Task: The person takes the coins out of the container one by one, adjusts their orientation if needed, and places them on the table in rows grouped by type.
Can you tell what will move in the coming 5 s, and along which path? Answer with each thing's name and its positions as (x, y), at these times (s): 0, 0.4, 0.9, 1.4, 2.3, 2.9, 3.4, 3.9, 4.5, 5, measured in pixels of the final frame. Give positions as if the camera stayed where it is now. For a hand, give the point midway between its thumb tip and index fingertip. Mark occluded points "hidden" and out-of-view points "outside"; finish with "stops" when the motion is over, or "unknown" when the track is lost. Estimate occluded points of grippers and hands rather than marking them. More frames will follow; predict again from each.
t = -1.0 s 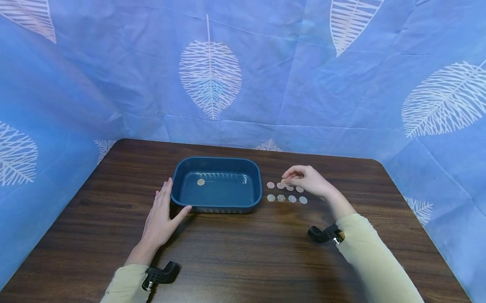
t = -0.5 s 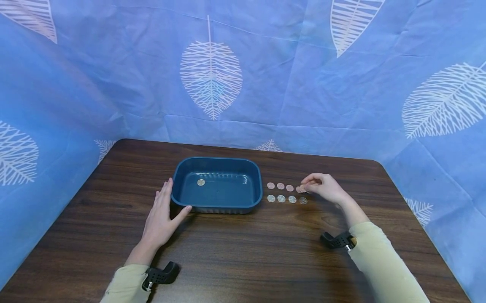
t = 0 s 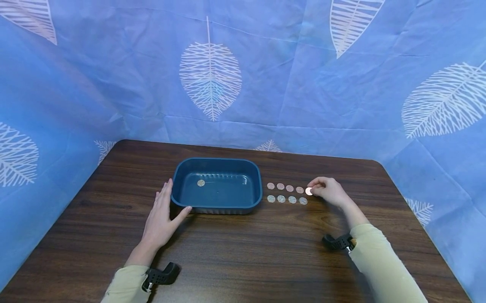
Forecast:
right hand: (315, 188) (313, 188) (314, 189) (308, 180) (235, 167) (211, 173) (203, 177) (204, 182) (205, 188) (207, 188)

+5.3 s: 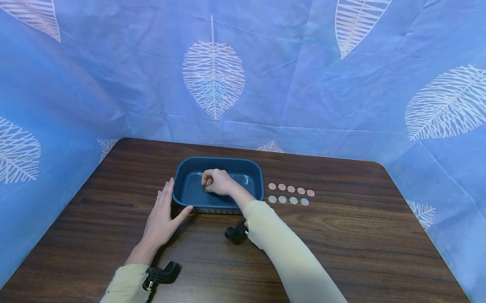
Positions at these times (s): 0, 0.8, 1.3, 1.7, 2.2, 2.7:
silver-colored coin: (205, 188) (222, 185) (249, 183) (272, 185) (298, 193) hidden
right hand: (209, 187) (227, 182) (253, 179) (278, 182) (304, 189) unknown

